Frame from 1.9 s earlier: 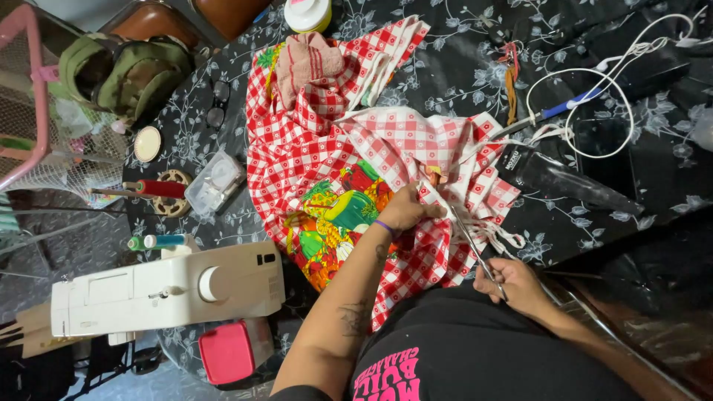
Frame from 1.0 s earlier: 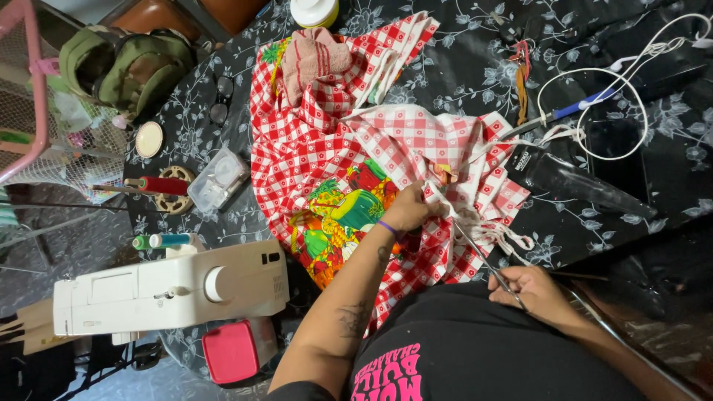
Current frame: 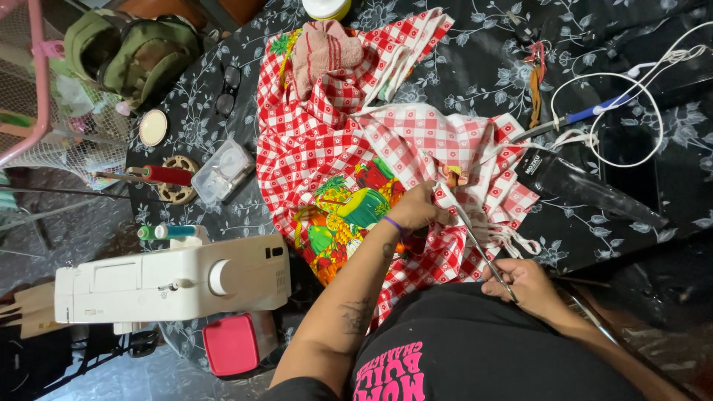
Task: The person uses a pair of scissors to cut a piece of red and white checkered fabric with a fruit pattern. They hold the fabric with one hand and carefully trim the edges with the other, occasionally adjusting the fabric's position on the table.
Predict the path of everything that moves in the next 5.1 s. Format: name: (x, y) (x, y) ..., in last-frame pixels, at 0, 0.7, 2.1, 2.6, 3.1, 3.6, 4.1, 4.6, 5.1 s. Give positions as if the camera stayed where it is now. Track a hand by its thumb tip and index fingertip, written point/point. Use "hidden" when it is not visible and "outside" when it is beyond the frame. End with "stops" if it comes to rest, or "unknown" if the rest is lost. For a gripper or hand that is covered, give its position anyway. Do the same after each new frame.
metal scissors: (485, 258) (482, 256) (484, 255) (485, 255) (485, 255) (484, 255) (485, 255) (495, 260) (495, 206)
right hand: (481, 290)/(484, 280) (479, 286)/(483, 277) (482, 289)/(486, 278) (481, 290)/(486, 279) (481, 291)/(485, 279) (480, 291)/(485, 279) (477, 290)/(485, 280) (494, 294)/(497, 289) (466, 241)/(483, 229)

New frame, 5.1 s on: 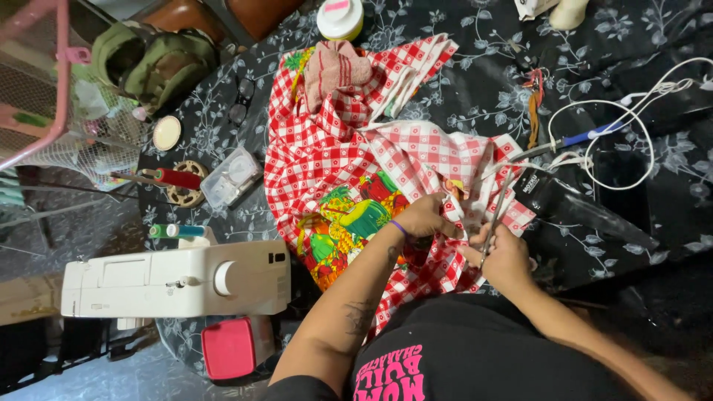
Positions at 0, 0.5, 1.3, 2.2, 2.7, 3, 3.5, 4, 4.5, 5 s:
metal scissors: (495, 221) (506, 236) (504, 246) (507, 282) (493, 271) (486, 265) (482, 260) stops
left hand: (459, 237)/(451, 204) (440, 238)/(444, 217) (462, 236)/(449, 212) (447, 226)/(455, 203) (447, 227)/(445, 206) (452, 228)/(450, 207) (453, 231)/(451, 208) stops
right hand: (465, 253)/(483, 242) (477, 272)/(492, 259) (479, 284)/(494, 268) (507, 314)/(501, 298) (482, 302)/(496, 297) (476, 297)/(489, 294) (470, 291)/(484, 286) stops

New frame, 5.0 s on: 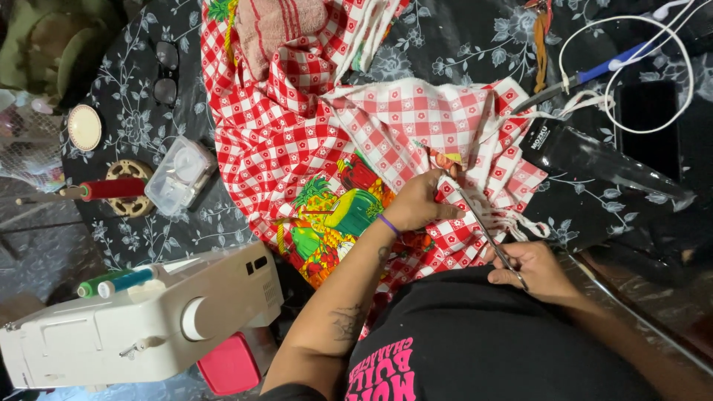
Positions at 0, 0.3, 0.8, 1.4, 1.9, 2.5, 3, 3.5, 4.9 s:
metal scissors: (490, 239) (490, 237) (490, 239) (491, 240) (491, 239) (490, 239) (492, 239) (494, 239) (516, 216)
left hand: (462, 215)/(455, 186) (463, 214)/(456, 188) (461, 213)/(454, 187) (462, 214)/(455, 188) (463, 214)/(455, 186) (462, 213)/(452, 188) (461, 214)/(449, 173) (462, 215)/(459, 181) (461, 199)/(454, 175)
right hand: (482, 278)/(495, 271) (483, 277)/(495, 268) (485, 280)/(492, 266) (488, 279)/(490, 262) (488, 281)/(490, 261) (488, 281)/(489, 259) (493, 282)/(492, 262) (495, 281)/(499, 268) (495, 260)/(507, 249)

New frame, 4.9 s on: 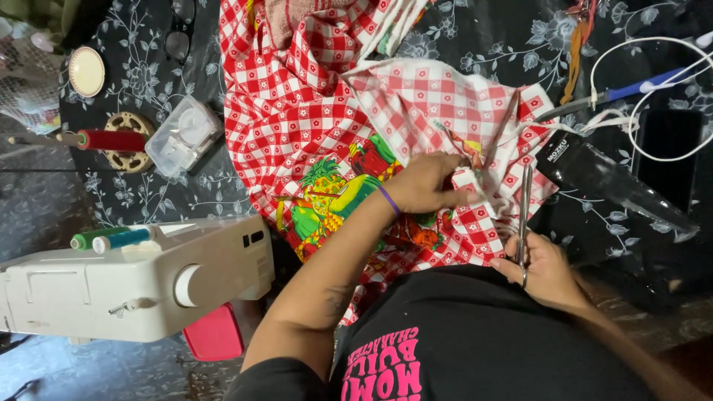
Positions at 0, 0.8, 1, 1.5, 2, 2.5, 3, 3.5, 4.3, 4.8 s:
metal scissors: (524, 223) (514, 258) (520, 262) (516, 253) (499, 239) stops
left hand: (473, 198)/(468, 173) (465, 192)/(461, 174) (465, 191)/(458, 175) (467, 192)/(451, 179) stops
right hand: (495, 263)/(509, 254) (517, 289)/(516, 279) (527, 295)/(520, 280) (516, 286)/(512, 281) (491, 272)/(491, 260) (487, 269)/(487, 258) (484, 269)/(485, 258) (485, 268)/(486, 259) stops

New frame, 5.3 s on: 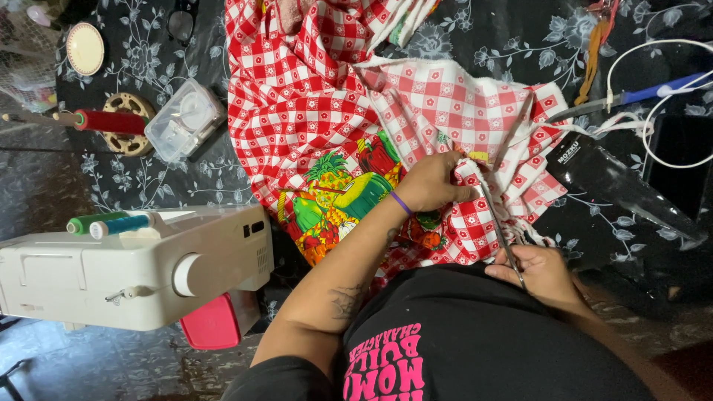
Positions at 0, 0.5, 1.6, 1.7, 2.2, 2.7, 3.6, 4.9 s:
metal scissors: (501, 237) (502, 238) (506, 198) (512, 204) (528, 217) (533, 233) (519, 253) (507, 242)
left hand: (474, 198)/(464, 176) (473, 198)/(463, 178) (471, 210)/(466, 176) (440, 209)/(454, 170) (444, 164)/(432, 184) (451, 182)/(426, 179) (455, 181)/(428, 177) (453, 184)/(433, 177)
right hand: (488, 271)/(493, 262) (487, 273)/(494, 264) (478, 233)/(497, 221) (488, 242)/(502, 231) (498, 261)/(511, 248) (516, 274)/(519, 259) (513, 288)/(509, 274) (494, 276)/(497, 260)

